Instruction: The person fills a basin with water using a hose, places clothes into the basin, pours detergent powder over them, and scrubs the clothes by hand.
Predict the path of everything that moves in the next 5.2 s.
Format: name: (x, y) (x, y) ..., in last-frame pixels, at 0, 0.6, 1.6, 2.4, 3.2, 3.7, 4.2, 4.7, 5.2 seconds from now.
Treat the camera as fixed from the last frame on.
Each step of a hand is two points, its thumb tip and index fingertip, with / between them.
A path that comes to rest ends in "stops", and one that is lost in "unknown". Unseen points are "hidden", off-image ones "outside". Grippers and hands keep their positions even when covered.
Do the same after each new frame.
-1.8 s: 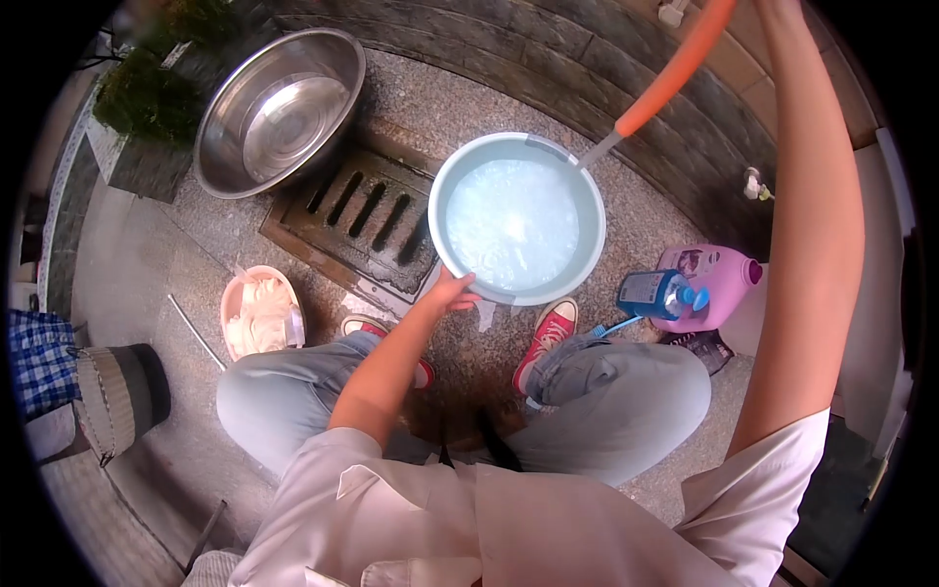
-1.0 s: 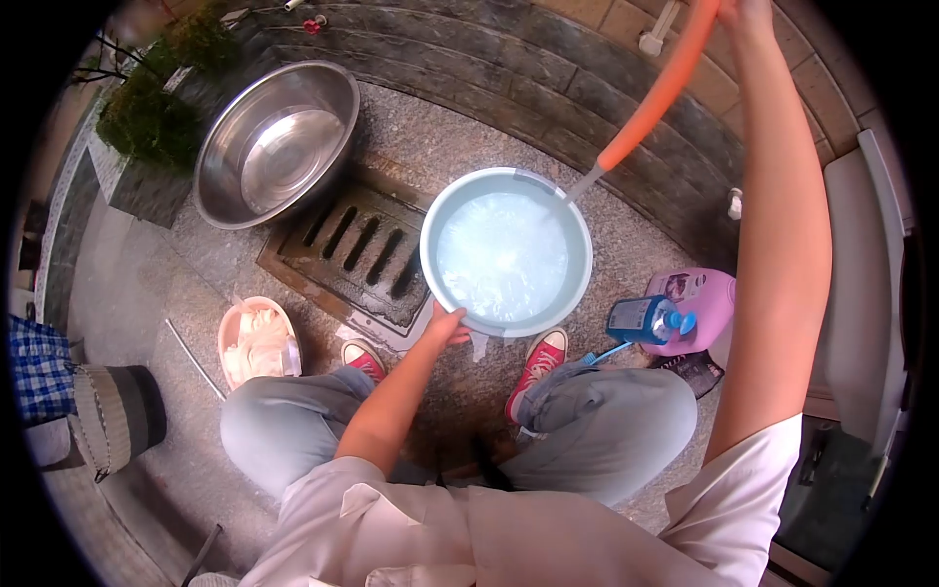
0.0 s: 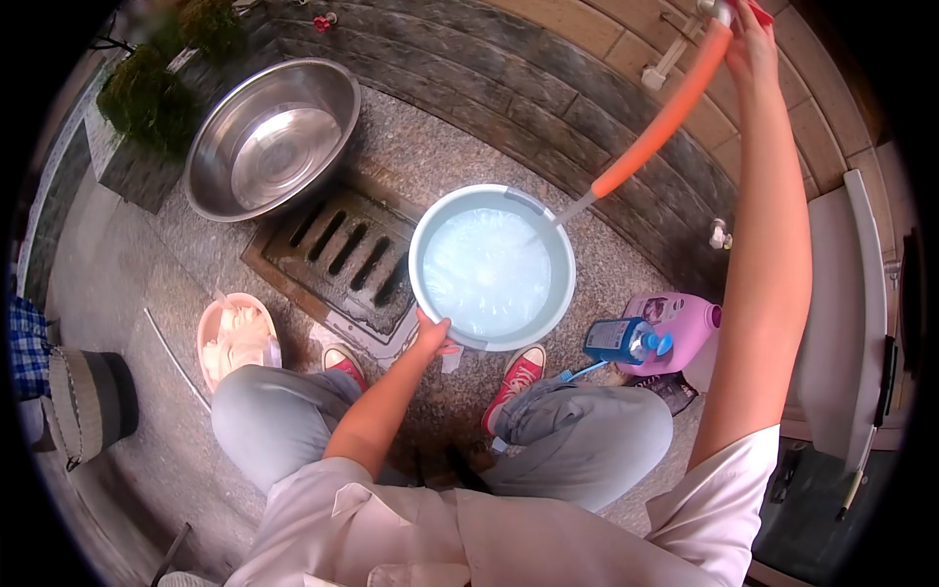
light blue plastic basin: (491, 269) (492, 267) (485, 274) (398, 314) stops
bundle of cream-colored clothes: (239, 342) (239, 342) (239, 342) (239, 342) (245, 347) (248, 349) (280, 302) (407, 268) (391, 319)
red tap handle: (759, 12) outside (727, 1) stops
left hand: (449, 322)/(432, 307) (449, 322)/(430, 306) (413, 289)/(404, 281) (351, 370)/(347, 367) (256, 376)/(223, 341) (220, 329)/(221, 324) (199, 315)/(211, 307) (305, 290)/(330, 272) (370, 335)/(351, 310)
right hand: outside outside (541, 319)/(558, 304) (475, 324)/(481, 300) (377, 321)/(363, 299) (307, 349)/(300, 318) (286, 329)/(295, 269) (415, 287)/(437, 237) (423, 325)/(428, 286)

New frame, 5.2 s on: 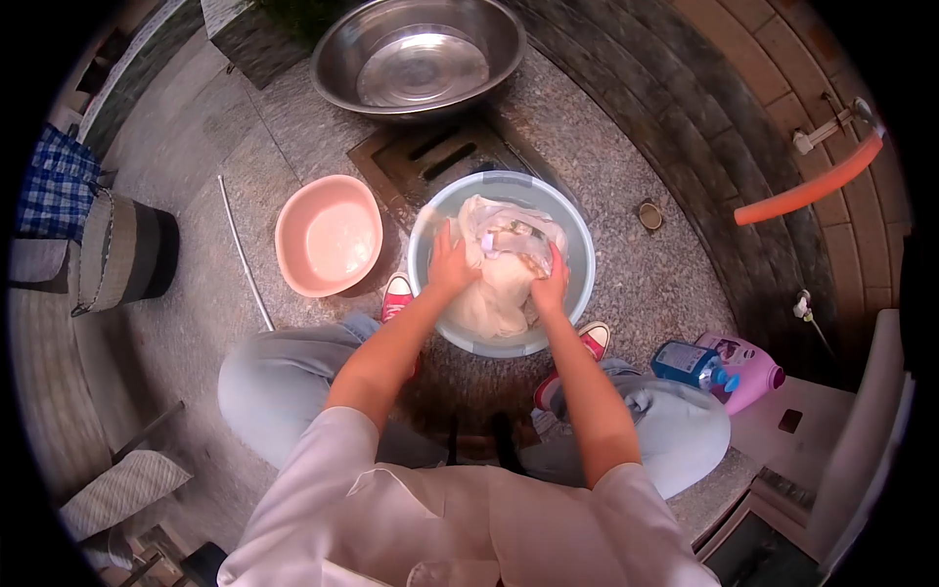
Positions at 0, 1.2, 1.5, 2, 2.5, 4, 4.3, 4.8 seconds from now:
left hand: (478, 271)/(466, 239) (490, 241)/(478, 219) (505, 254)/(503, 228) (501, 272)/(499, 248) (491, 306)/(484, 262) (494, 299)/(494, 264) (498, 279)/(502, 268) (519, 260)/(511, 225)
right hand: (536, 280)/(554, 244) (533, 245)/(536, 230) (514, 254)/(519, 231) (498, 263)/(504, 237) (520, 287)/(525, 268) (510, 290)/(511, 259) (520, 275)/(524, 264) (534, 237)/(531, 232)

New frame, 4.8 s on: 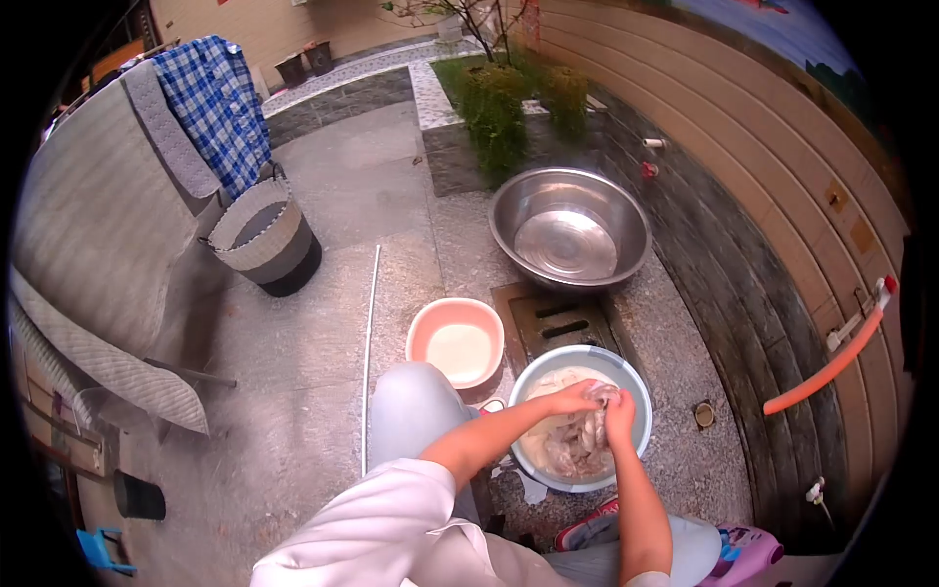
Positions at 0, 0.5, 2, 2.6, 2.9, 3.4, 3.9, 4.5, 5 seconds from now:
left hand: (599, 410)/(601, 386) (602, 419)/(606, 401) (560, 428)/(574, 393) (569, 415)/(574, 396) (578, 406)/(575, 404) (590, 414)/(591, 417) (587, 405)/(587, 412) (595, 407)/(602, 413) (605, 411)/(611, 418)
right hand: (615, 398)/(613, 395) (638, 363)/(633, 363) (580, 429)/(598, 402) (590, 410)/(593, 408) (609, 408)/(606, 407) (617, 410)/(610, 410) (623, 420)/(620, 418) (603, 415)/(608, 408) (611, 419)/(613, 414)

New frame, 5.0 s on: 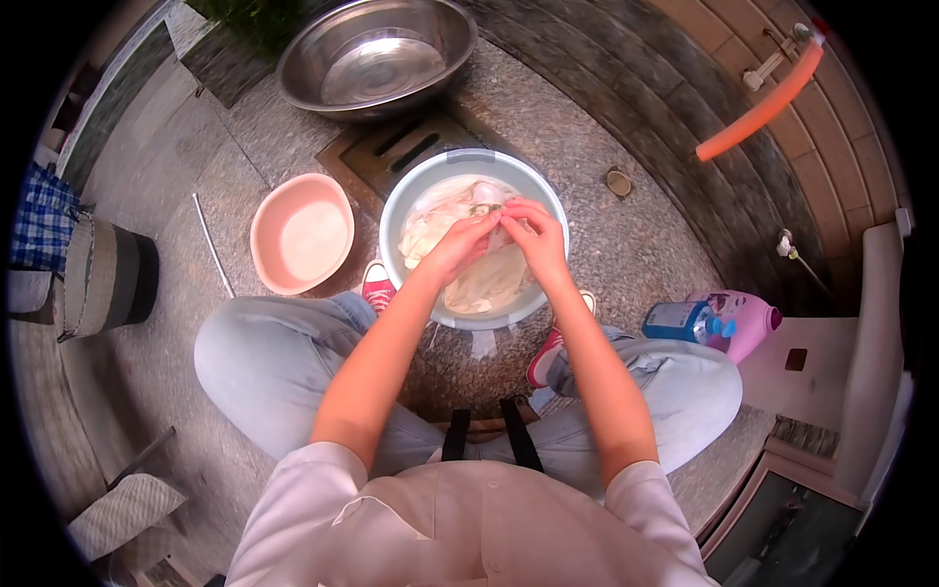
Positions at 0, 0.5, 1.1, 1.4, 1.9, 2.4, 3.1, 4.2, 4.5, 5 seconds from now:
bundle of cream-colored clothes: (469, 245) (500, 244) (508, 249) (505, 251) (517, 239) (522, 234) (506, 243) (447, 239) stops
black and pink detergent bag: hidden (719, 395) (719, 395) (719, 395) (719, 395) (713, 398) (775, 413) (450, 133) (403, 114) (425, 126)
left hand: (493, 216)/(507, 221) (513, 236)/(519, 242) (522, 274)/(520, 258) (513, 293)/(519, 291) (510, 277)/(509, 276) (500, 287)/(498, 285) (519, 280)/(518, 275) (372, 170)/(401, 157) (331, 124)/(337, 111) (355, 134)/(349, 85)
right hand: (506, 222)/(505, 215) (607, 236)/(617, 221) (612, 244)/(629, 229) (758, 285)/(759, 266) (722, 401)/(723, 400) (708, 375)/(711, 387) (772, 420)/(775, 417) (520, 157)/(509, 136) (544, 138)/(540, 108) (519, 125)/(517, 120)

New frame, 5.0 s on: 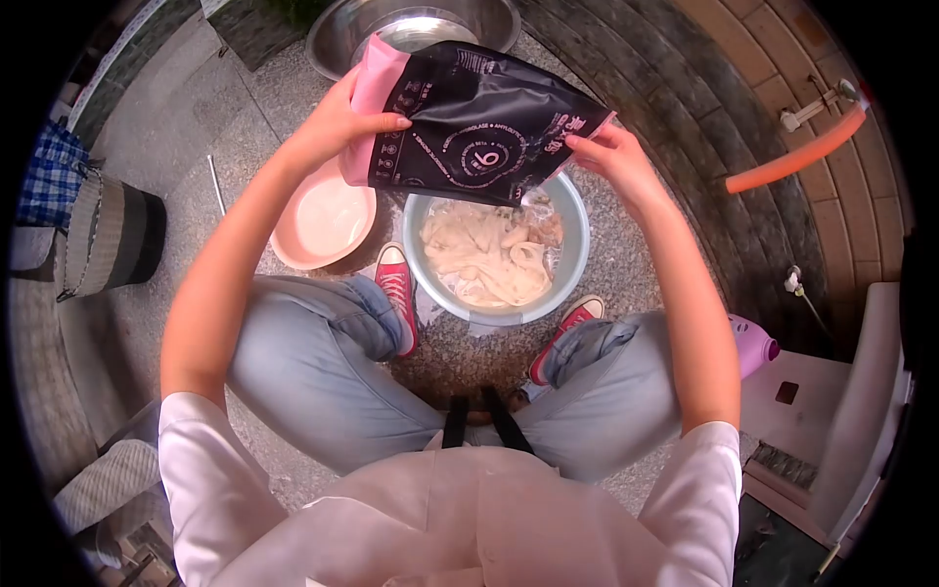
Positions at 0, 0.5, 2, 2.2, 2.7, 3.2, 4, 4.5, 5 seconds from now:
bundle of cream-colored clothes: (490, 249) (490, 249) (490, 249) (490, 249) (490, 249) (490, 249) (490, 249) (570, 215) (519, 195)
black and pink detergent bag: (477, 125) (453, 117) (438, 121) (435, 126) (441, 111) (602, 154) (703, 306) (681, 313) (678, 310)
left hand: (405, 123)/(401, 69) (370, 111)/(369, 63) (344, 116)/(348, 86) (352, 107)/(356, 83) (375, 106)/(381, 97) (402, 119)/(401, 118) (466, 179)/(463, 177) (508, 232)/(502, 210) (486, 238)/(470, 212)
right hand: (570, 138)/(566, 131) (555, 129)/(548, 126) (523, 147)/(518, 145) (537, 125)/(530, 122) (486, 62)/(483, 66) (656, 130)/(645, 133) (729, 295)/(727, 298) (720, 309)/(729, 303) (537, 242)/(535, 219)

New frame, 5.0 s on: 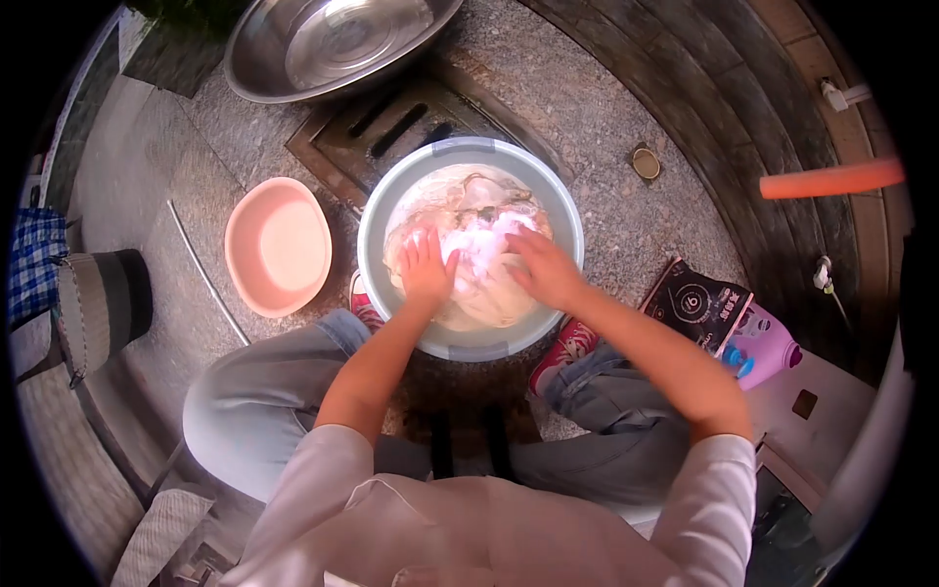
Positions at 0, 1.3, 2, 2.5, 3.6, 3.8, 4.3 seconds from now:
left hand: (459, 256)/(436, 228) (457, 256)/(465, 258) (442, 260)/(427, 263) (428, 247)/(464, 244) (462, 240)/(445, 238) (448, 220)/(451, 219) (445, 244)/(461, 260)
right hand: (514, 270)/(510, 239) (484, 250)/(488, 256) (466, 266)/(472, 236) (457, 303)/(465, 301) (479, 233)/(490, 233) (449, 250)/(459, 260) (456, 277)/(466, 289)

